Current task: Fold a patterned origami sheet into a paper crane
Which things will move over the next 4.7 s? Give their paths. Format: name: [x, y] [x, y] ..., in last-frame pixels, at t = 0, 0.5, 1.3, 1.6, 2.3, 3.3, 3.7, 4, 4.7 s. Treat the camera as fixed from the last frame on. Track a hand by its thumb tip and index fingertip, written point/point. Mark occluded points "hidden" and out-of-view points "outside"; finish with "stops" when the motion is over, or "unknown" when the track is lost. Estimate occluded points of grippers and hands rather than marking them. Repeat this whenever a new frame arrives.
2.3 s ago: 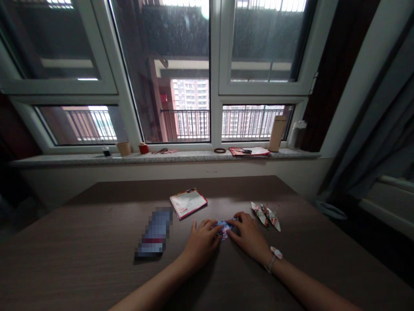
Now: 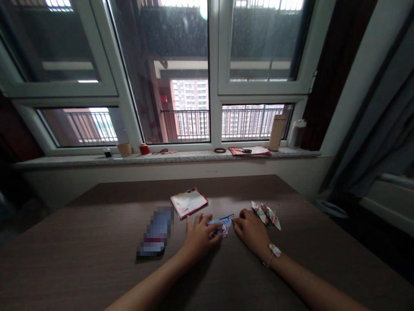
right hand: [235, 222]/[232, 220] [236, 219]/[234, 217] [237, 219]/[234, 218] [236, 218]/[235, 218] [232, 223]/[236, 220] [233, 223]/[235, 220] [230, 229]/[235, 220] [228, 233]/[234, 220] [234, 223]/[237, 220]

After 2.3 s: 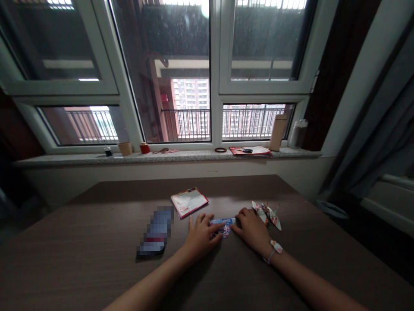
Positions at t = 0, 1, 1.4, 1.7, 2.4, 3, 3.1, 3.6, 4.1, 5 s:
right hand: [232, 223]/[237, 220] [233, 223]/[235, 220] [230, 229]/[235, 220] [229, 233]/[235, 220] [234, 222]/[237, 219] [236, 223]/[233, 225] [236, 225]/[232, 226] [238, 219]/[239, 220] [236, 222]/[234, 221] [231, 227]/[236, 223]

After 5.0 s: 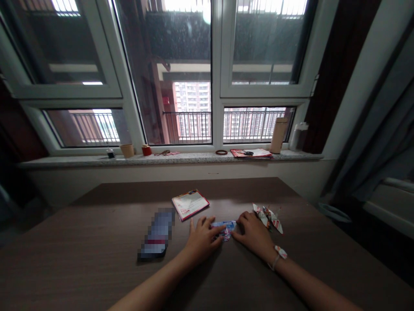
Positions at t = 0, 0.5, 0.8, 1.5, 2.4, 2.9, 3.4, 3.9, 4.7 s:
left hand: [222, 238]/[226, 226] [222, 238]/[226, 226] [222, 238]/[226, 227] [222, 238]/[224, 226] [221, 238]/[224, 226] [222, 238]/[224, 226] [223, 243]/[224, 226] [221, 230]/[223, 231] [215, 233]/[220, 225]
right hand: [233, 230]/[238, 226] [228, 235]/[237, 226] [231, 231]/[238, 226] [237, 226]/[233, 226] [237, 223]/[233, 221] [239, 221]/[236, 219] [238, 223]/[233, 217] [234, 229]/[228, 225] [237, 227]/[232, 217]

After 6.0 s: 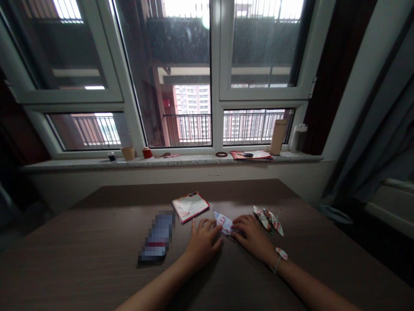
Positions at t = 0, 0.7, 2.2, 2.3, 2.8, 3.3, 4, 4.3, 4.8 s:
left hand: [221, 240]/[224, 227] [222, 243]/[229, 233] [217, 236]/[216, 225] [216, 235]/[216, 225] [215, 234]/[213, 224] [219, 237]/[222, 227] [222, 245]/[228, 234] [220, 243]/[228, 237] [222, 244]/[228, 239]

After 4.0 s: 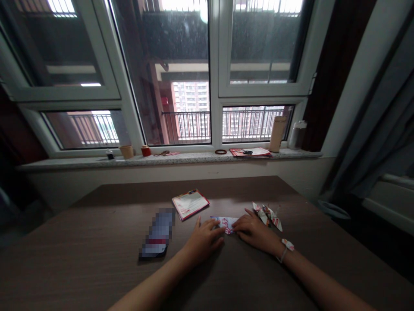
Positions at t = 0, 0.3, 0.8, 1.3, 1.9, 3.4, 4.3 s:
right hand: [239, 233]/[231, 233] [238, 230]/[231, 229] [237, 236]/[232, 230] [236, 229]/[233, 223] [234, 226]/[231, 220] [232, 227]/[228, 224] [233, 226]/[229, 223]

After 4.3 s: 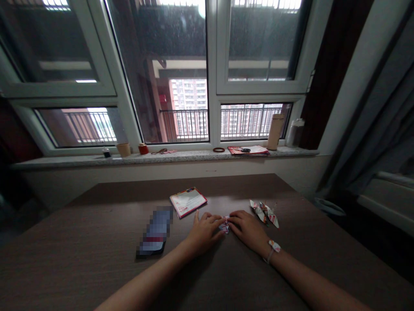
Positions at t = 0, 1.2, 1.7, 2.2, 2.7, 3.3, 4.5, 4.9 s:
right hand: [230, 223]/[226, 220] [230, 223]/[226, 220] [230, 224]/[225, 220] [230, 223]/[225, 220] [229, 225]/[225, 220] [228, 228]/[226, 221] [228, 234]/[227, 222] [228, 229]/[227, 222]

